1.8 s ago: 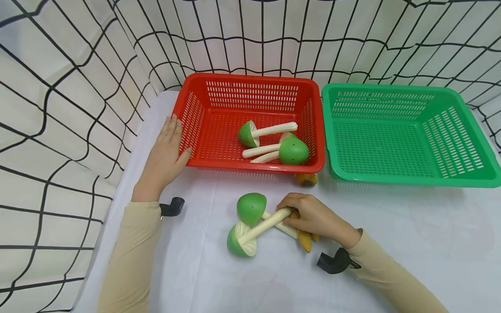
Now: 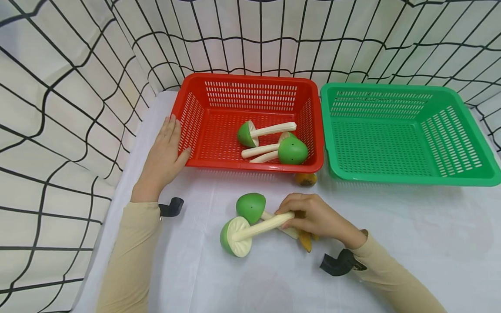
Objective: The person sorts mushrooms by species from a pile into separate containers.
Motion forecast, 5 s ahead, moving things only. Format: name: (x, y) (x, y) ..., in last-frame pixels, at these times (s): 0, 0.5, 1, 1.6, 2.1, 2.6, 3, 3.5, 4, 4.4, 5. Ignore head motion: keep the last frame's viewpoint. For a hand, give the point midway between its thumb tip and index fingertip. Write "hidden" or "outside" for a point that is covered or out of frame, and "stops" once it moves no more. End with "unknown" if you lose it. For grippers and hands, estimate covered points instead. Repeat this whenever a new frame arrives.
green-capped mushroom with long white stem: (248, 233) (249, 223) (257, 202) (259, 191) (262, 185) (261, 180) (262, 174) (261, 170) (260, 170) (258, 162) (248, 150)
right hand: (270, 223) (273, 215) (284, 202) (288, 193) (291, 189) (292, 185) (293, 180) (293, 176) (292, 175) (289, 167) (272, 153)

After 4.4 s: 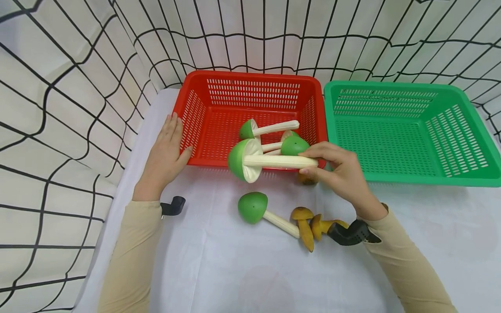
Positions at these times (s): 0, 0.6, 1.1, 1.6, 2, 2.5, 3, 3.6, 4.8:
green-capped mushroom with long white stem: (260, 161) (250, 148) (237, 141) (238, 144) (237, 143) (239, 145) (241, 151) stops
right hand: (292, 166) (275, 151) (257, 141) (249, 139) (247, 138) (249, 138) (251, 138) (267, 144) (278, 208)

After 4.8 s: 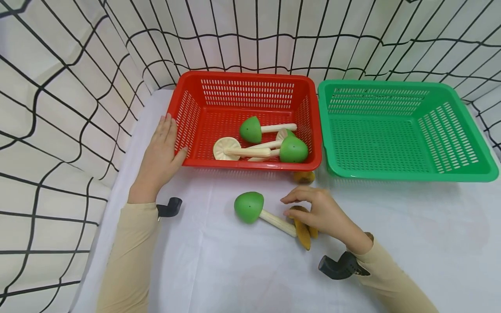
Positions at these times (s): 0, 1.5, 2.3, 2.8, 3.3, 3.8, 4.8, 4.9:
green-capped mushroom with long white stem: (259, 213) (258, 213) (260, 204) (261, 205) (265, 204) (259, 199) (266, 199) (266, 198)
right hand: (275, 208) (264, 222) (265, 214) (267, 212) (269, 209) (266, 207) (270, 204) (270, 203)

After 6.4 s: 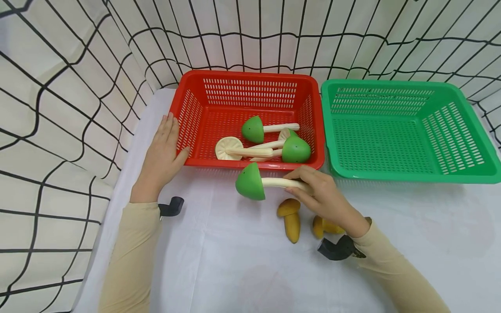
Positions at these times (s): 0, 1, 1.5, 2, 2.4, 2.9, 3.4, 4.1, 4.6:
green-capped mushroom with long white stem: (261, 183) (260, 162) (257, 150) (255, 140) (255, 137) (254, 133) (255, 136) stops
right hand: (275, 188) (274, 166) (271, 153) (268, 143) (267, 139) (262, 134) (260, 136) (300, 129) (403, 134)

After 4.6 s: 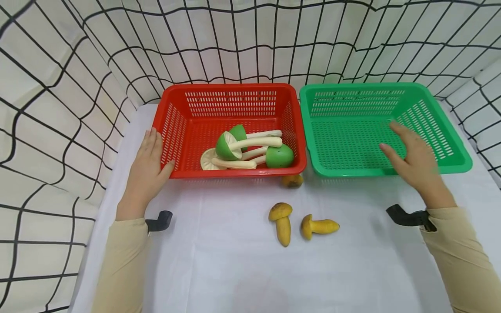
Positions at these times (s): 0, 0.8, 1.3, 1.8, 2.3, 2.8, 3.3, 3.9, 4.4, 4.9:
brown-capped mushroom with thick yellow stem: (282, 223) (282, 223) (282, 223) (282, 223) (282, 223) (282, 222) (283, 223) (284, 227) (284, 219) (290, 208)
right hand: (375, 133) (433, 135) stops

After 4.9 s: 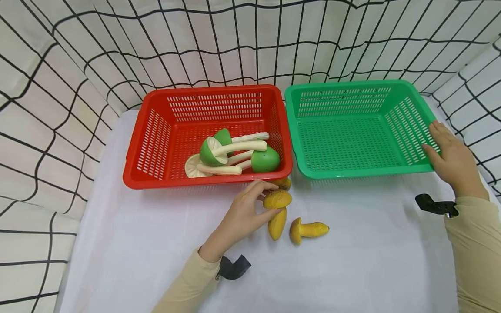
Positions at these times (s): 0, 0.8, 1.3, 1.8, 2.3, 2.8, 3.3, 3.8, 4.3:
brown-capped mushroom with thick yellow stem: (277, 213) (298, 192) (310, 171) (321, 151) (324, 148) (325, 153) (318, 157) stops
left hand: (269, 200) (290, 180) (301, 158) (311, 138) (316, 136) (315, 145) (320, 143) (314, 164) (293, 192)

